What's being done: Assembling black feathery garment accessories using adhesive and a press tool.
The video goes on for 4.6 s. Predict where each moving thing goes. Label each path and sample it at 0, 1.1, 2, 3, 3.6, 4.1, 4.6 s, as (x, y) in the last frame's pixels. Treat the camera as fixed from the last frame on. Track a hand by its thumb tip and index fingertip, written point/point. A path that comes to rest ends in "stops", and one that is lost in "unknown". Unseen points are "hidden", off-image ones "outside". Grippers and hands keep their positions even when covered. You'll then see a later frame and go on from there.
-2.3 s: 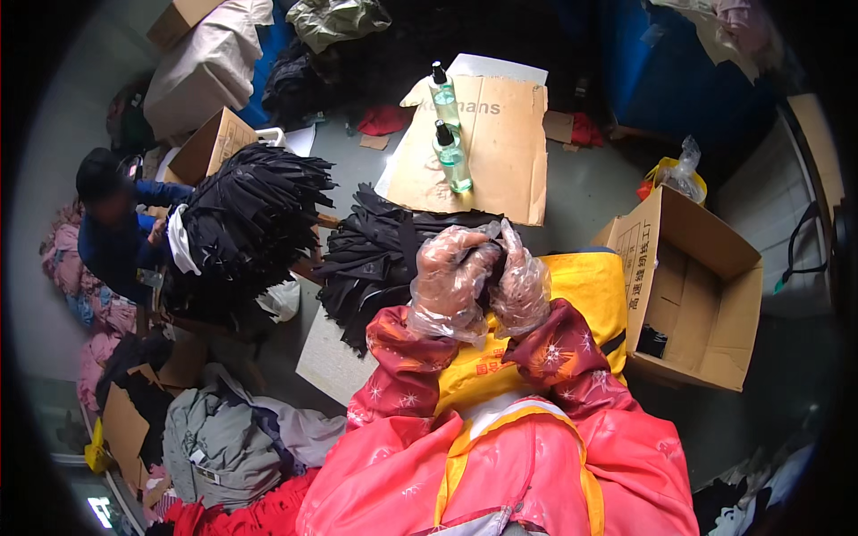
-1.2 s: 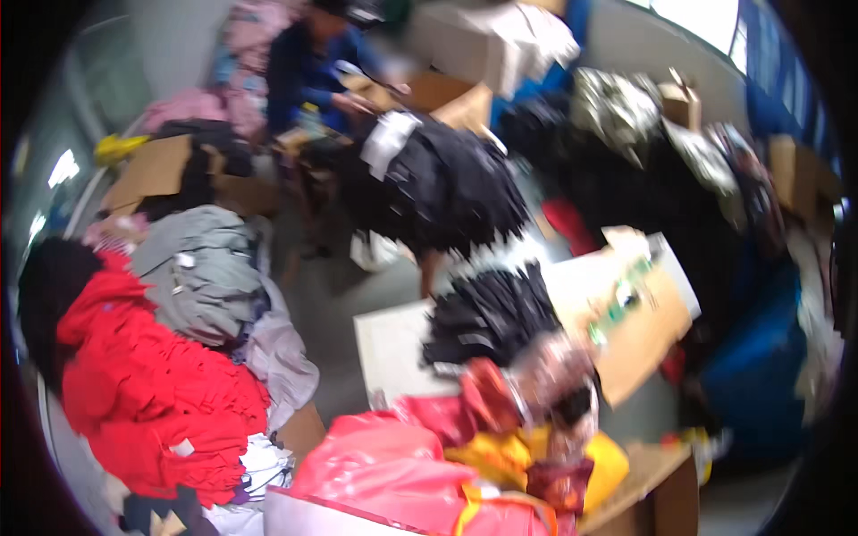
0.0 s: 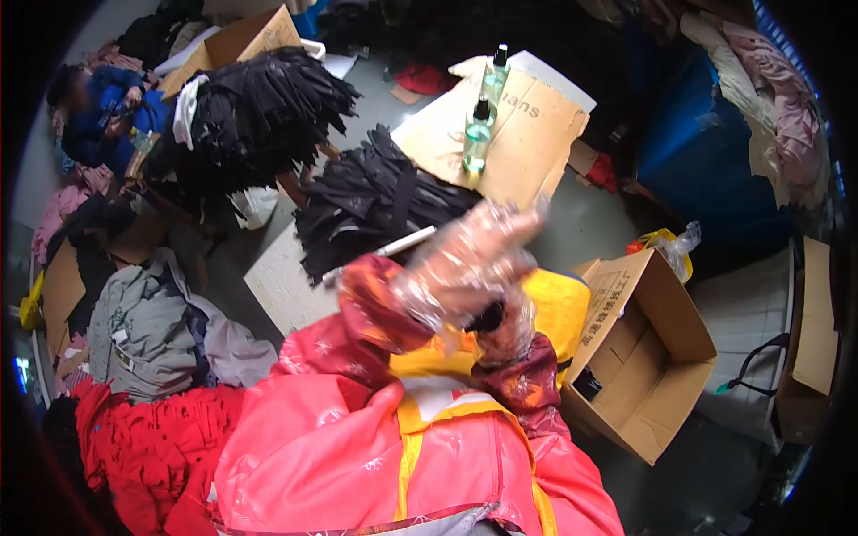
bundle of rolled black fabric strips: (487, 316) (490, 126) (506, 116) (503, 115) (519, 117) (503, 105) (510, 105)
left hand: (511, 286)/(523, 254) (476, 95)/(479, 96) (468, 96)/(469, 89) (472, 102)/(477, 96) (477, 98)/(474, 95) (479, 106)/(478, 97) (480, 99)/(478, 93)
right hand: (467, 303)/(480, 279) (512, 131)/(507, 107) (523, 112)/(515, 90) (518, 106)/(506, 92) (537, 110)/(529, 94) (524, 102)/(514, 82) (526, 99)/(517, 81)

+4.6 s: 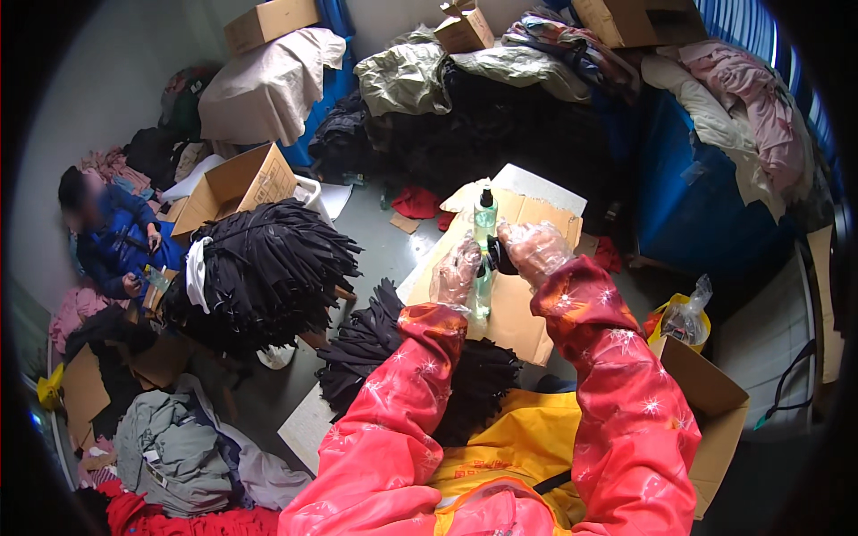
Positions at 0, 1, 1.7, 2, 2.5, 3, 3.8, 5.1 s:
bundle of rolled black fabric strips: (503, 253) (506, 290) (520, 349) (533, 378) (552, 386) (550, 429) (532, 440) (548, 441)
left hand: (473, 252)/(471, 241) (508, 297)/(495, 259) (476, 336)/(483, 293) (539, 394)/(529, 345) (496, 366)/(537, 349) (530, 430)/(539, 417) (511, 426)/(528, 419) (520, 452)/(526, 444)
right hand: (516, 243)/(504, 227) (528, 302)/(525, 263) (510, 374)/(521, 339) (512, 402)/(512, 369) (537, 414)/(538, 374) (538, 449)/(539, 419) (543, 448)/(538, 429) (557, 447)/(547, 426)

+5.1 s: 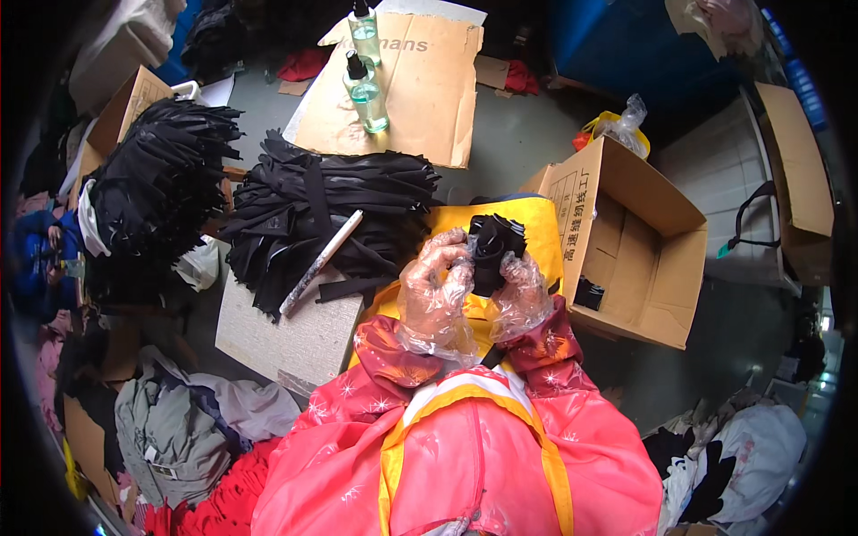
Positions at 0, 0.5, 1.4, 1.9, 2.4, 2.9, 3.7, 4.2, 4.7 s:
bundle of rolled black fabric strips: (493, 249) (495, 250) (493, 248) (496, 242) (490, 202) (384, 55) (375, 49) (446, 97) (518, 158)
left hand: (464, 270)/(468, 258) (480, 276)/(473, 255) (468, 266)/(460, 252) (467, 256)/(467, 237) (436, 193)/(434, 173) (343, 46)/(346, 54) (338, 62)/(340, 63) (404, 44)/(407, 49) (569, 124)/(546, 91)
right hand: (506, 255)/(487, 233) (505, 270)/(488, 234) (493, 260)/(483, 230) (473, 267)/(483, 226) (467, 213)/(476, 188) (399, 56)/(403, 42) (390, 59)/(387, 34) (398, 98)/(408, 68) (531, 180)/(550, 152)

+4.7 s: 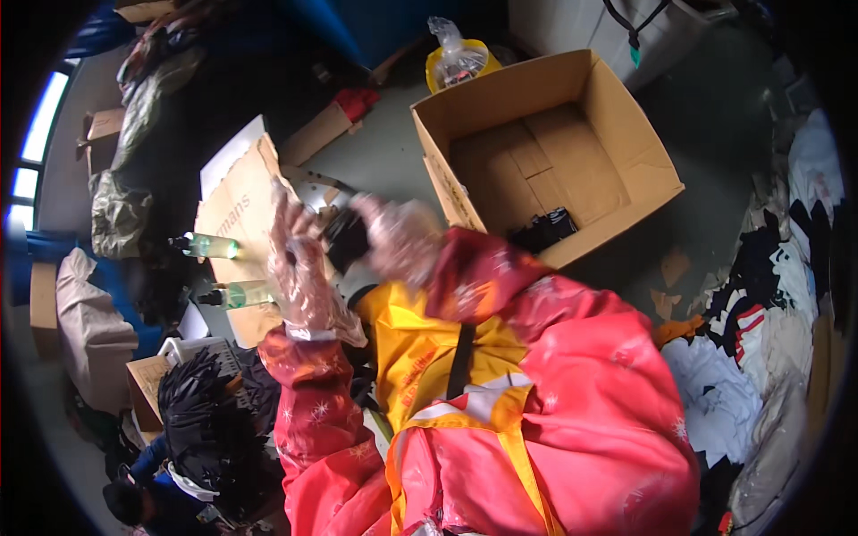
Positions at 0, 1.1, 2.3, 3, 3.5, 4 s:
bundle of rolled black fabric strips: (346, 239) (603, 222) (583, 215) (591, 220) (587, 229) (585, 214)
left hand: (297, 234)/(287, 198) (371, 224)/(389, 216) (381, 223)/(395, 221) (389, 222)/(399, 216) stops
right hand: (374, 238)/(363, 203) (599, 238)/(599, 236) (582, 212)/(579, 200) (585, 220)/(585, 212) (593, 196)/(598, 202) (594, 175)/(585, 184)

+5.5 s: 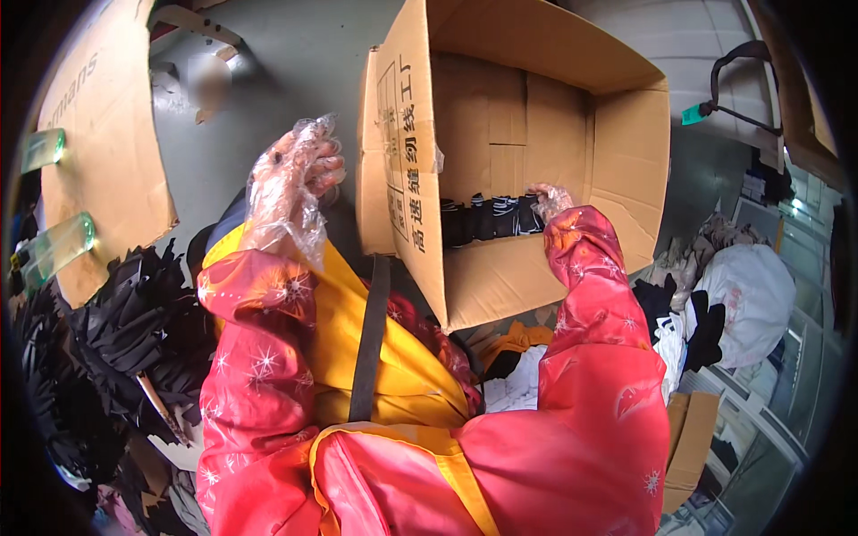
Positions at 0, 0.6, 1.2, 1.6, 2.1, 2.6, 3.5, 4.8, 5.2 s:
small black fabric strip roll: hidden hidden hidden hidden (542, 215) (558, 247) (377, 379) (371, 359) (362, 357)
left hand: (305, 138)/(316, 131) (318, 139)/(324, 133) (318, 136)/(328, 133) (321, 140)/(329, 132) (324, 138)/(330, 133) (389, 262)/(378, 197) (329, 389)/(336, 359) (358, 391)/(333, 334) (346, 387)/(337, 351)
right hand: (531, 203)/(526, 190) (526, 213)/(527, 200) (545, 194)/(542, 194) (550, 205)/(544, 204) (543, 214)/(536, 209) (576, 254)/(564, 230) (366, 390)/(357, 331) (366, 360)/(371, 346) (364, 352)/(367, 333)

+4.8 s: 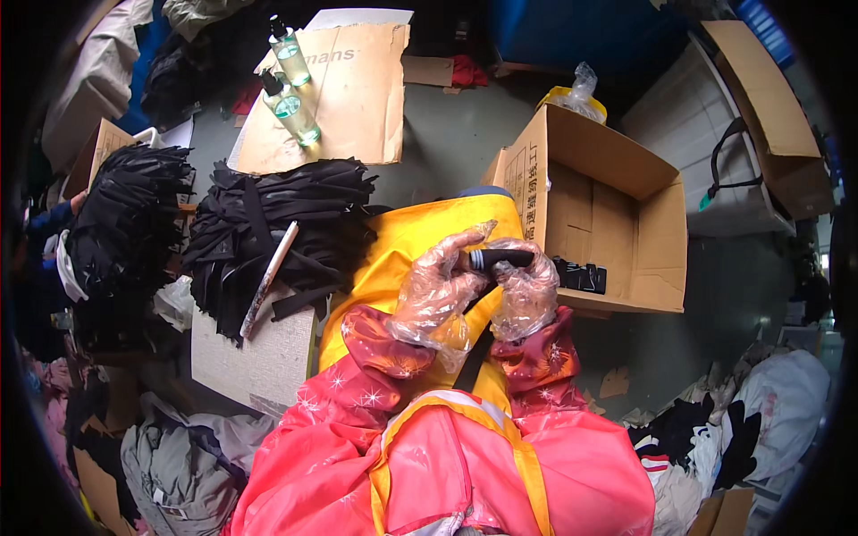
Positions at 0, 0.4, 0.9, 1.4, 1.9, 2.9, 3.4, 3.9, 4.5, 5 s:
small black fabric strip roll: (499, 260) (492, 262) (492, 269) (480, 264) (479, 268) (476, 263) (461, 265) (472, 257) (437, 239) (434, 202)
left hand: (482, 282)/(484, 234) (477, 273)/(484, 243) (464, 272)/(470, 231) (467, 271)/(474, 252) (456, 274)/(470, 254) (454, 260)/(463, 246) (444, 264)/(449, 245) (459, 266)/(460, 243) (432, 245)/(436, 224) (292, 145)/(287, 118)
right hand: (492, 266)/(501, 252) (488, 271)/(496, 252) (493, 266)/(503, 236) (484, 272)/(490, 239) (502, 263)/(502, 231) (483, 267)/(485, 243) (498, 277)/(499, 245) (471, 274)/(479, 255) (452, 251)/(448, 239) (446, 221)/(450, 208)

